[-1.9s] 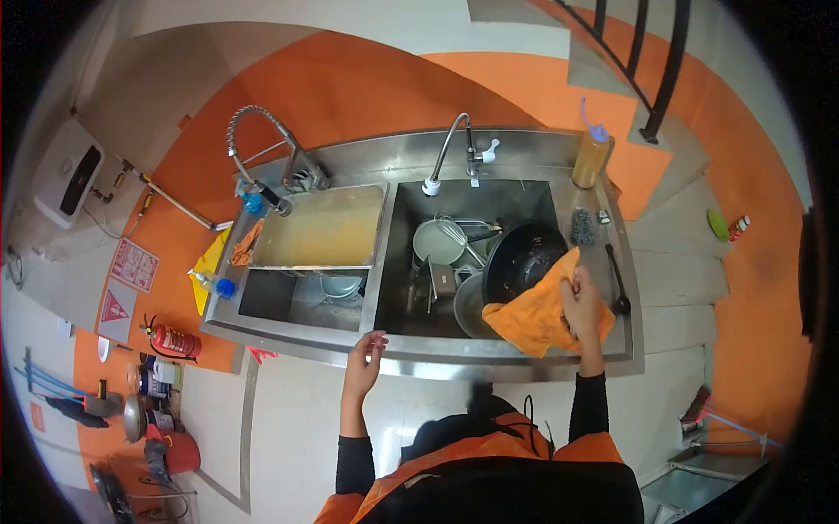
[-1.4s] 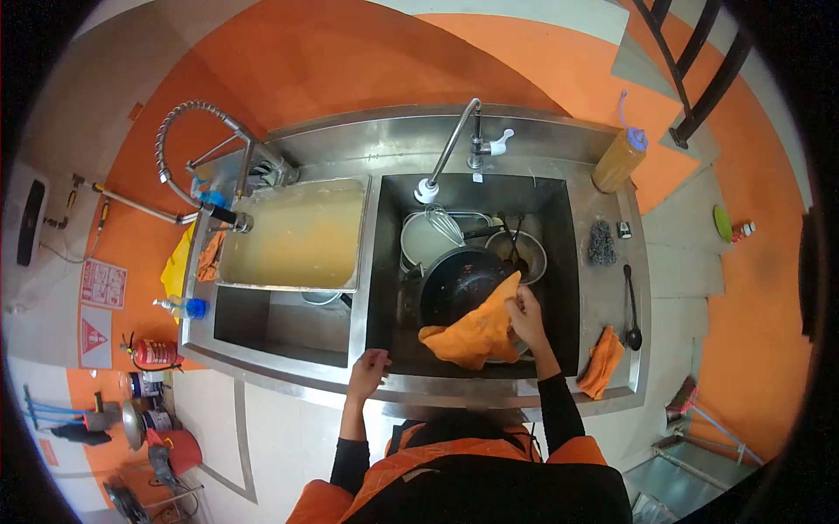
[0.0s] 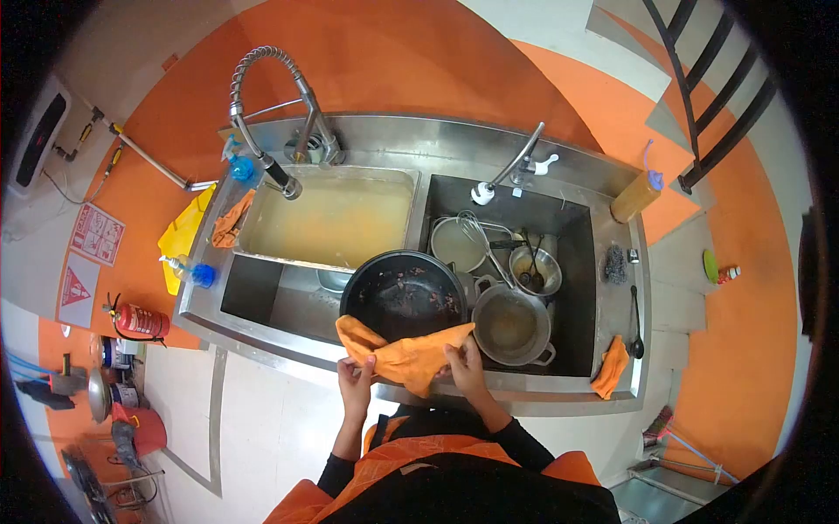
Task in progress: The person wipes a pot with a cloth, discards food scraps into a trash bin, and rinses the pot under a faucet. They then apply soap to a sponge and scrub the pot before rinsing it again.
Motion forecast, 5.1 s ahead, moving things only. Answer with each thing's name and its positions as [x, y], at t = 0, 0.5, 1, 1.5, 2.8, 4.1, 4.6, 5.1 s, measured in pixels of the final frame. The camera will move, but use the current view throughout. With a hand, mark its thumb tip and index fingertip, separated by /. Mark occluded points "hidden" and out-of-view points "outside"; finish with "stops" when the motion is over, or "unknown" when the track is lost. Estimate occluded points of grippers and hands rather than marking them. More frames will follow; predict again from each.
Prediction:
large orange cloth: [406, 356] [389, 368] [430, 392] [640, 353] hidden hidden hidden hidden
left hand: [369, 356]/[359, 357] [361, 375]/[354, 383] [425, 420]/[420, 414] [462, 418]/[469, 407] [398, 412]/[397, 408] [313, 365]/[322, 362] [301, 375]/[317, 371] [306, 371]/[316, 372]
right hand: [451, 343]/[451, 337] [438, 350]/[446, 354] [460, 369]/[461, 367] [663, 330]/[649, 328] [546, 402]/[549, 398] [546, 423]/[546, 420] [552, 444]/[550, 444] [485, 277]/[482, 269]

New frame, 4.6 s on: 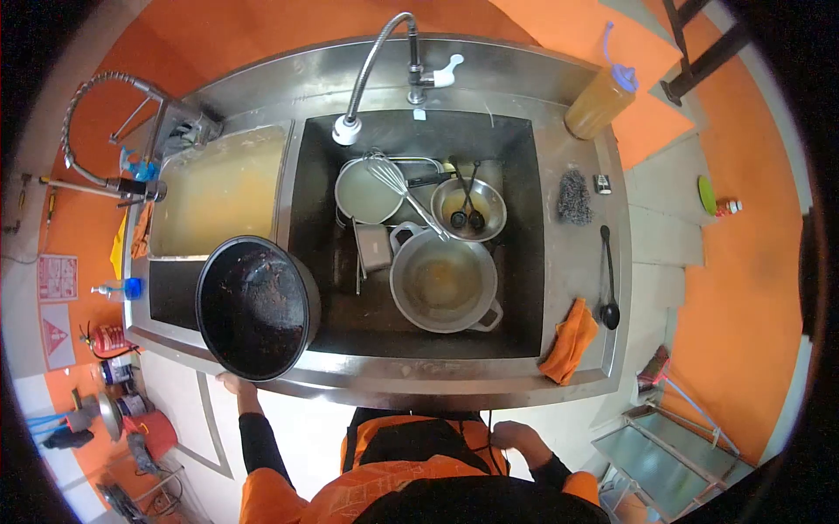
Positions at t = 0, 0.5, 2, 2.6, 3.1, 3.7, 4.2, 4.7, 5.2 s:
right hand: [492, 436]/[492, 433] [396, 229]/[392, 218] [398, 251]/[406, 234] [402, 258]/[406, 252] [403, 254]/[405, 249] [407, 252]/[410, 249] stops

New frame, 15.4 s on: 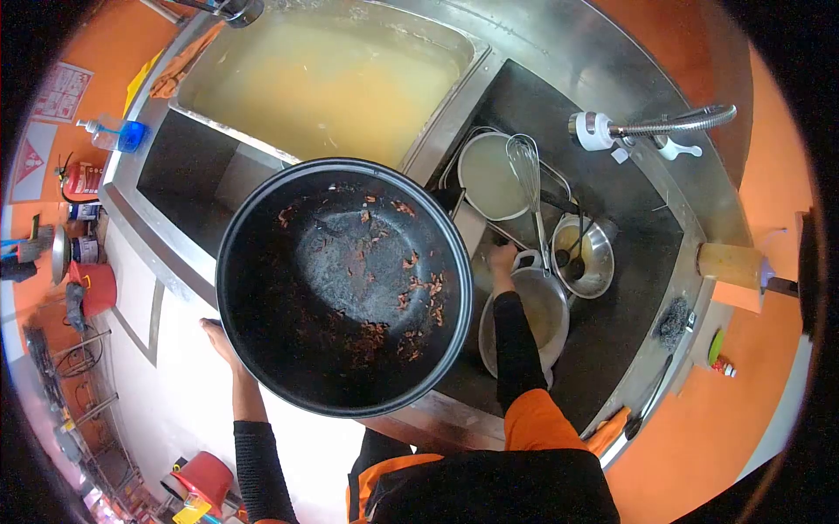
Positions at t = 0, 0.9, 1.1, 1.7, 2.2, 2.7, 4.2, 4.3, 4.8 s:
right hand: [494, 239]/[498, 241] [496, 255]/[500, 254] [496, 252]/[500, 253] [493, 248]/[499, 256] [497, 257]/[500, 257] [503, 250]/[500, 251] [503, 239]/[497, 242] stops

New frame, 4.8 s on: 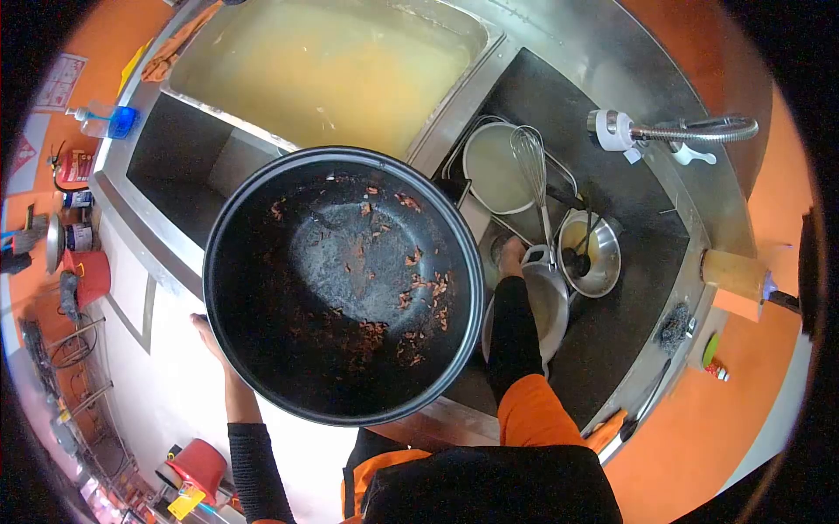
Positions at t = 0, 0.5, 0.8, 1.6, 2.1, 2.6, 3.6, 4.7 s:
round metal drain strainer: [503, 250] [503, 249] [503, 249] [505, 246] [508, 245] [509, 251] [499, 373] [89, 223]
left hand: [191, 315]/[216, 306] [191, 314]/[216, 306] [193, 314]/[218, 307] [191, 314]/[215, 312] [190, 313]/[213, 314] [193, 313]/[216, 311] [198, 327]/[212, 315] [149, 394]/[154, 400]
right hand: [510, 232]/[503, 234] [513, 228]/[506, 231] [513, 229]/[506, 231] [510, 231]/[500, 234] [510, 230]/[500, 236] [505, 236]/[501, 240] [495, 388]/[508, 371] [90, 227]/[89, 220]

